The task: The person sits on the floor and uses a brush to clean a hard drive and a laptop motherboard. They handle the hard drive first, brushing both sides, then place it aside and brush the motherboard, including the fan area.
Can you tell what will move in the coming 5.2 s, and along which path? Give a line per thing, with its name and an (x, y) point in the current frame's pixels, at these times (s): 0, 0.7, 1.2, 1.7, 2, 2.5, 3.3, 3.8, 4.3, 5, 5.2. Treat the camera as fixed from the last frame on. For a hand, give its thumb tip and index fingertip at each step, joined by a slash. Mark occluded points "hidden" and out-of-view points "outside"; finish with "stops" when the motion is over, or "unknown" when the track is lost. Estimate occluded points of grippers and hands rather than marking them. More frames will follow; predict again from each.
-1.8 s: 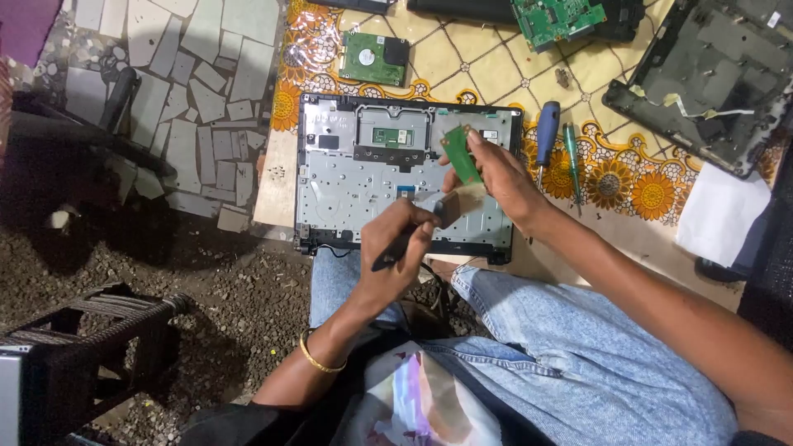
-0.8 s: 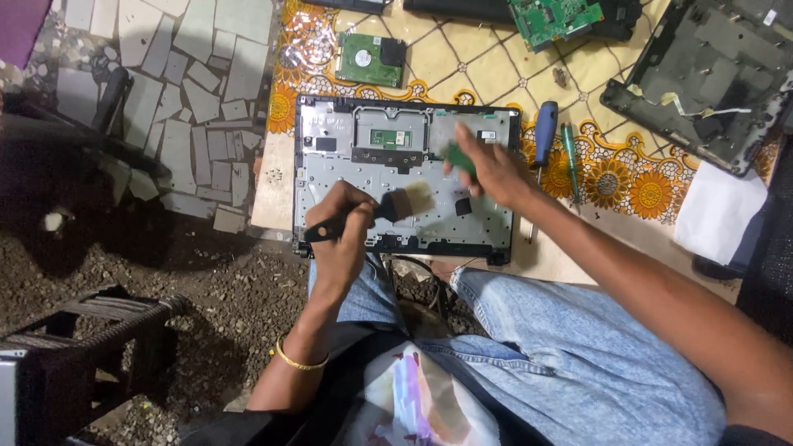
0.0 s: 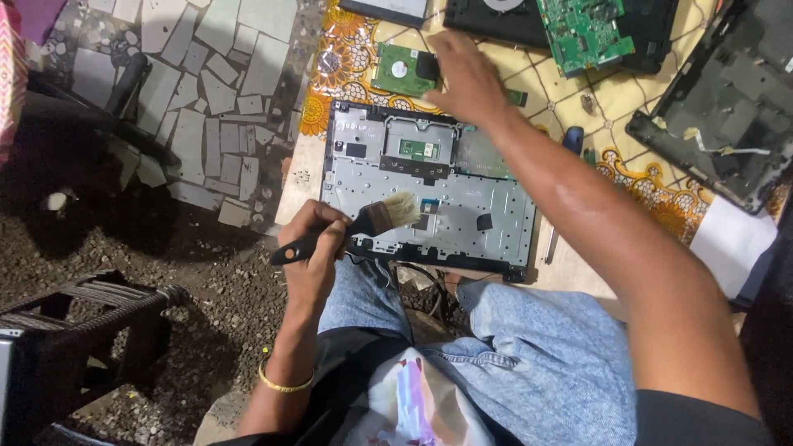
black-handled paintbrush: (349, 228) (360, 193) (406, 199) (445, 244) (481, 267) (486, 290) (453, 293) (442, 263) (453, 274) (438, 294) (435, 291)
laptop hard drive with green board and blue-white label: (406, 69) (449, 90) (472, 161) (481, 192) (486, 198) (505, 201) (510, 200) (490, 213) (498, 211) (508, 231) (509, 228)
left hand: (338, 221)/(346, 228) (344, 196)/(352, 195) (397, 223)/(402, 207) (443, 257)/(442, 254) (484, 279)/(485, 278) (488, 295)/(488, 300) (449, 281)/(452, 292) (476, 252)/(472, 236) (479, 251)/(485, 230) (470, 282)/(474, 252) (470, 281)/(471, 246)
right hand: (424, 98)/(430, 37) (452, 117)/(465, 93) (481, 115)/(429, 154) (511, 141)/(448, 184) (521, 144)/(450, 183) (539, 148)/(469, 181) (518, 163)/(474, 161) (489, 185)/(469, 170) (474, 192)/(480, 170) (465, 216)/(506, 170) (466, 207)/(507, 163)

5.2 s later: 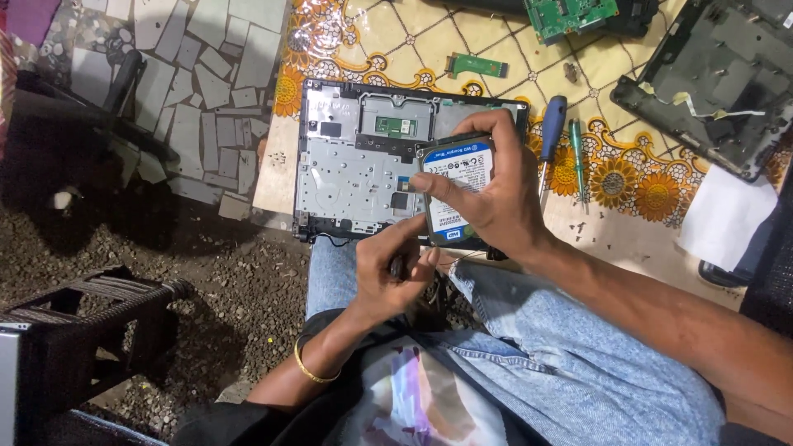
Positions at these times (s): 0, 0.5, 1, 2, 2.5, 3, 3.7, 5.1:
black-handled paintbrush: (398, 265) (383, 257) (359, 248) (331, 244) (340, 254) (341, 253) (341, 248) (333, 251)
laptop hard drive with green board and blue-white label: (458, 192) (448, 188) (424, 200) (408, 208) (419, 205) stops
left hand: (433, 254)/(434, 218) (421, 245)/(422, 213) (400, 235)/(402, 208) (376, 219)/(376, 196) (390, 235)/(386, 209) (387, 236)/(387, 208) (378, 237)/(384, 211) (375, 240)/(384, 213)
right hand: (420, 175)/(463, 128) (468, 137)/(448, 121) (443, 188)/(432, 124) (419, 212)/(401, 199) (442, 203)/(430, 159) (445, 205)/(435, 158) (443, 219)/(434, 158) (450, 202)/(436, 160)

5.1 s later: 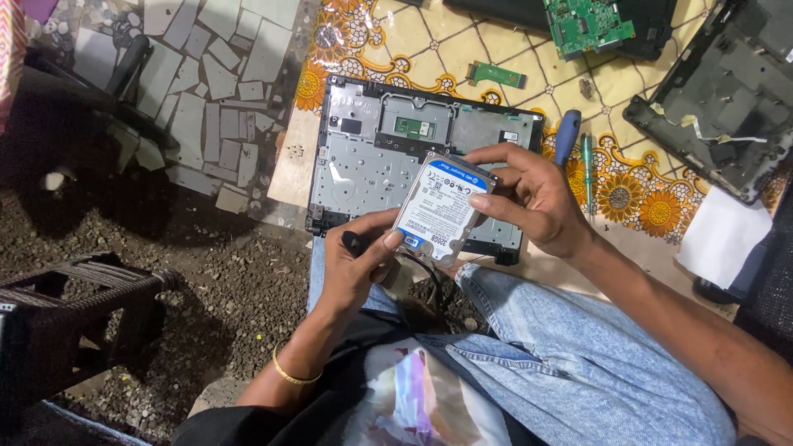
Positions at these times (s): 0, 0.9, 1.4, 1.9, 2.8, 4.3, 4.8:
black-handled paintbrush: (356, 244) (396, 257) (399, 262) (468, 254) (436, 293) (414, 265) (366, 257)
laptop hard drive with green board and blue-white label: (444, 206) (463, 203) (503, 183) (515, 172) (514, 205) (507, 202) (498, 141)
left hand: (398, 235)/(407, 210) (434, 242)/(439, 213) (360, 233)/(399, 211) (460, 304)/(471, 269) (399, 276)/(433, 291) (454, 246)/(460, 228) (412, 225)/(416, 194)
right hand: (477, 201)/(463, 161) (459, 217)/(460, 161) (502, 174)/(472, 142) (529, 150)/(487, 138) (544, 189)/(438, 169) (540, 185)/(475, 160) (468, 209)/(503, 173)

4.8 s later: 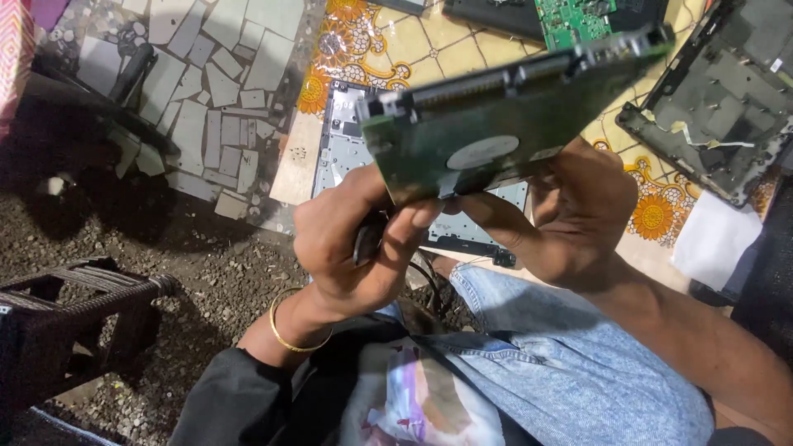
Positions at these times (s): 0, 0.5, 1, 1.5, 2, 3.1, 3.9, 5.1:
black-handled paintbrush: (369, 238) (368, 227) (376, 218) (400, 225) (348, 226) (385, 216) (416, 305) (356, 202)
laptop hard drive with green board and blue-white label: (496, 130) (466, 101) (465, 98) (475, 120) (514, 145) (514, 151) (512, 162) (497, 187)
left hand: (414, 206)/(418, 179) (426, 191)/(428, 171) (432, 186)/(437, 162) (433, 185)/(445, 183) (245, 202)/(326, 187) (376, 241)/(390, 216) (424, 300)/(437, 308) (342, 225)/(354, 194)
right hand: (467, 199)/(500, 164) (474, 196)/(481, 165) (475, 184)/(478, 155) (511, 161)/(526, 183) (549, 105)/(540, 150) (530, 116)/(517, 136) (532, 113)/(488, 136) (505, 136)/(478, 159)

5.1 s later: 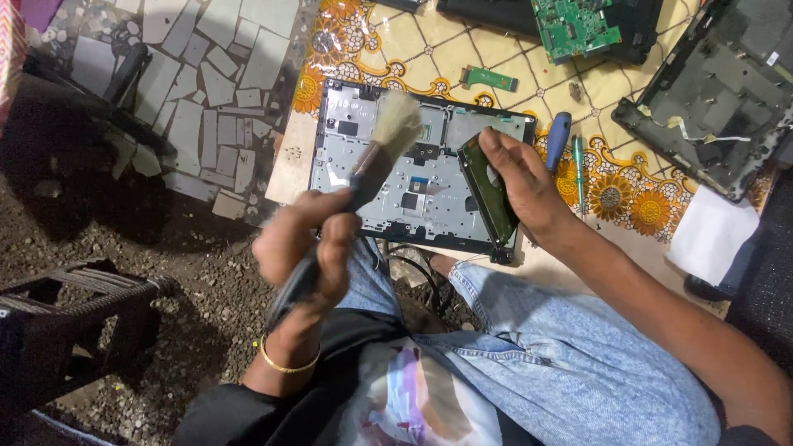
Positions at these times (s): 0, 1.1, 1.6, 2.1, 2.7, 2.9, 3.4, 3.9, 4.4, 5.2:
black-handled paintbrush: (347, 204) (426, 263) (401, 215) (411, 268) (395, 249) (385, 239) (456, 266) (467, 258) (322, 186) (392, 207)
laptop hard drive with green board and blue-white label: (491, 186) (461, 158) (482, 141) (488, 150) (489, 151) (497, 145) (477, 167) (470, 172) (490, 164) (478, 190)
left hand: (333, 228)/(345, 196) (439, 273)/(440, 272) (401, 241)/(401, 220) (401, 271)/(409, 273) (391, 242)/(400, 247) (381, 240)/(390, 240) (455, 276)/(459, 275) (462, 286)/(469, 273) (314, 192)/(320, 186) (381, 200)/(395, 212)
right hand: (497, 135)/(471, 158) (485, 139)/(484, 140) (506, 128)/(508, 94) (528, 119)/(510, 99) (490, 146)/(511, 111) (482, 152)/(506, 134) (471, 163)/(472, 160) (471, 173)/(466, 166) (470, 168)/(475, 151) (484, 144)/(439, 153)

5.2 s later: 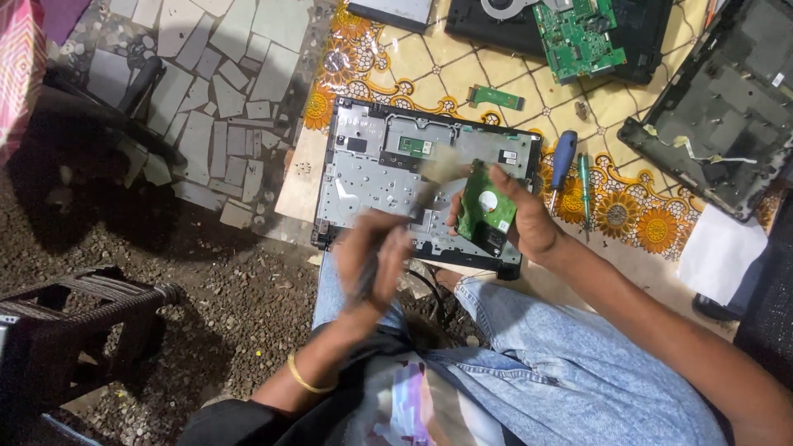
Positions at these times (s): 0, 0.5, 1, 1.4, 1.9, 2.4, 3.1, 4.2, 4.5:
black-handled paintbrush: (403, 225) (414, 234) (433, 264) (428, 267) (443, 283) (436, 310) (455, 344) (432, 262) (443, 283)
laptop hard drive with green board and blue-white label: (487, 208) (489, 213) (493, 211) (489, 226) (477, 248) (483, 248) (485, 240) (488, 232) (487, 229)
left hand: (392, 219)/(405, 231) (414, 248)/(419, 242) (431, 277)/(435, 272) (432, 268)/(439, 271) (453, 275)/(457, 282) (439, 302)/(430, 313) (467, 348)/(467, 351) (435, 261)/(439, 268) (453, 273)/(447, 285)
right hand: (493, 165)/(448, 171) (503, 167)/(447, 192) (499, 168)/(457, 186) (496, 182)/(444, 213) (460, 206)/(446, 268) (478, 200)/(449, 259) (482, 183)/(444, 244) (487, 178)/(462, 248) (468, 201)/(456, 252)

